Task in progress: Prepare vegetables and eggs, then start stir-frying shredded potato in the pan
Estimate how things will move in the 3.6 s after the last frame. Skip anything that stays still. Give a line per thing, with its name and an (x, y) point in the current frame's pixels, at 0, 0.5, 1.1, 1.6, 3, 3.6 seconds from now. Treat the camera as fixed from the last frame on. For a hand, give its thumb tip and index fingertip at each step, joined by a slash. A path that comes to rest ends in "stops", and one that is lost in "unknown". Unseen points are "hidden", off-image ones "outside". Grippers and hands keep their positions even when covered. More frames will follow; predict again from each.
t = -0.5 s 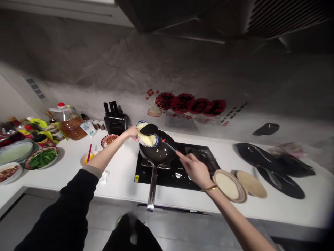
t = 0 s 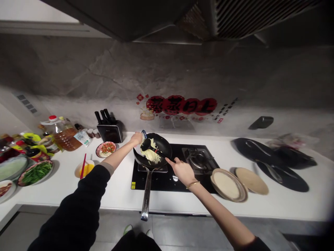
blue and white patterned bowl: (142, 142) (139, 131) (143, 132) (143, 133) (144, 134) (139, 136)
black spatula: (160, 153) (164, 144) (167, 150) (168, 151) (168, 147) (167, 150)
left hand: (143, 141)/(142, 140) (135, 131)/(134, 129) (135, 130)/(137, 123) (137, 131)/(136, 129) (137, 132)/(136, 129) (133, 133)/(131, 134)
right hand: (176, 165)/(167, 157) (177, 159)/(172, 152) (179, 165)/(173, 156) (183, 168)/(175, 158) (184, 164)/(176, 154) (182, 168)/(173, 157)

